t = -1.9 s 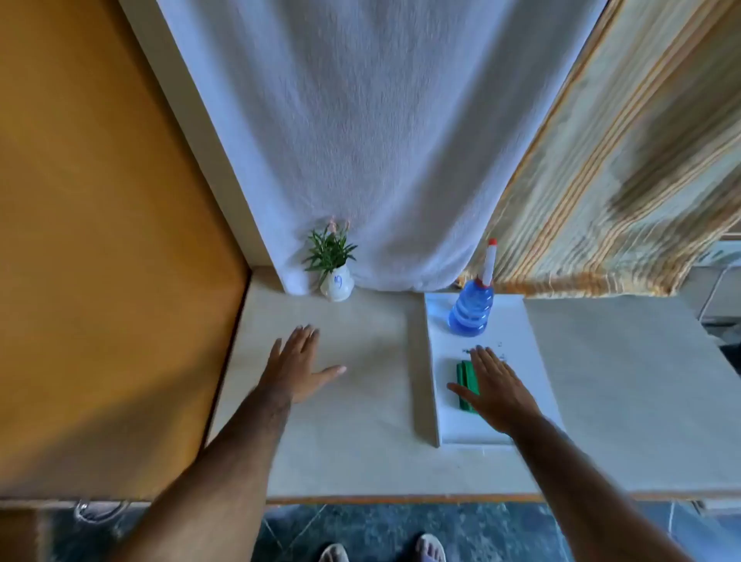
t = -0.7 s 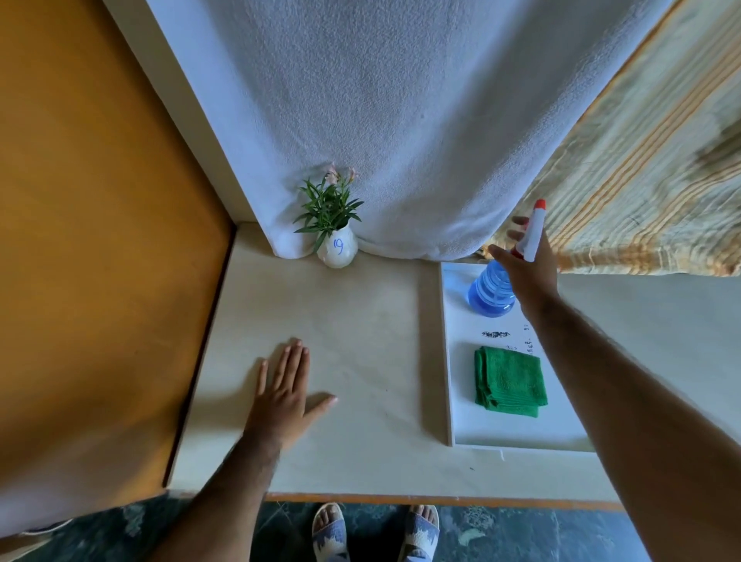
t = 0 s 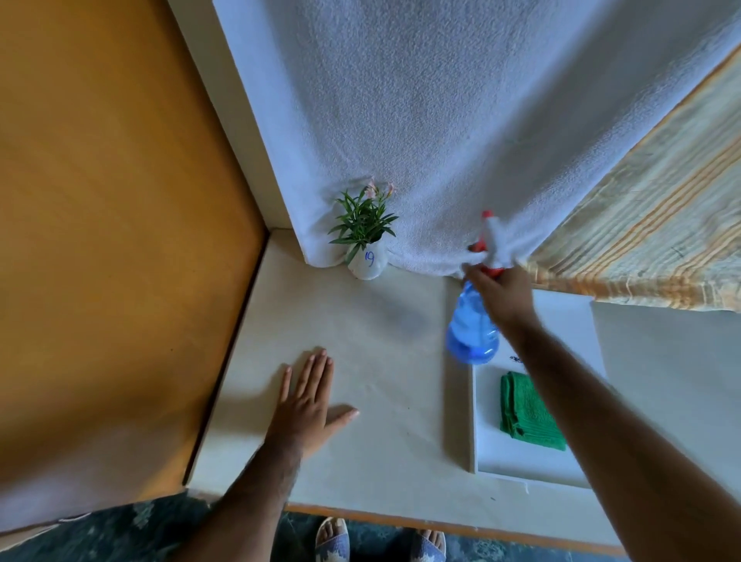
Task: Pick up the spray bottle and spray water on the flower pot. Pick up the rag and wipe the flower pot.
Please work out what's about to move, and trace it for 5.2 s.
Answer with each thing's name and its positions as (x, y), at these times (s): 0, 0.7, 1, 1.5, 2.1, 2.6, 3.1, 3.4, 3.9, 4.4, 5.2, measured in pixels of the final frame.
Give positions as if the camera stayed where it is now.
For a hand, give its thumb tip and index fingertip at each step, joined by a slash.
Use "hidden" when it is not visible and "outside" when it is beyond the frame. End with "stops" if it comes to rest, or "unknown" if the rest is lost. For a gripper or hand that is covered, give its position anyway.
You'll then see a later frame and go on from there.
blue spray bottle: (475, 319) (411, 350) (410, 347) (411, 349) (502, 282) (523, 305) (531, 302) stops
green rag: (530, 411) (530, 411) (530, 411) (530, 411) (530, 411) (530, 411) (530, 411) (530, 411) (538, 406) (465, 346) (363, 268)
right hand: (468, 269)/(471, 259) (381, 303)/(387, 307) (382, 295)/(391, 304) (385, 298)/(389, 300) (519, 230)/(530, 216) (541, 255)/(556, 264) (519, 285)/(556, 261) (506, 409)/(541, 358) (553, 444)/(533, 397) (483, 374)/(469, 336) (382, 282)/(365, 269)

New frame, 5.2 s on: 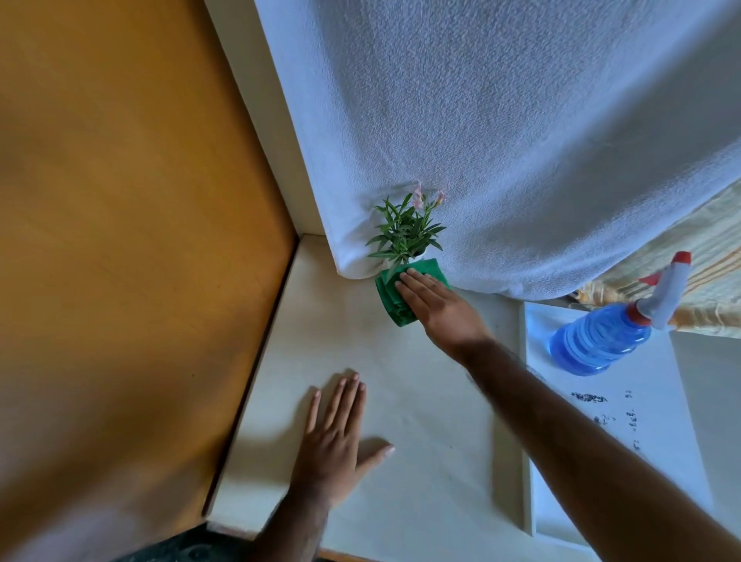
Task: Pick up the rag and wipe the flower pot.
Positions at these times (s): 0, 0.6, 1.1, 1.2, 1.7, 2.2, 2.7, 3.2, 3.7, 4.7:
green rag: (409, 291) (407, 292) (398, 289) (403, 293) (397, 290) (406, 286) (415, 285) (413, 292) (404, 304) (514, 365)
right hand: (425, 303)/(405, 286) (420, 299)/(402, 288) (417, 293)/(394, 280) (423, 300)/(398, 285) (419, 290)/(394, 279) (431, 299)/(409, 273) (440, 303)/(424, 269) (436, 308)/(420, 278) (428, 316)/(411, 288) (541, 386)/(517, 347)

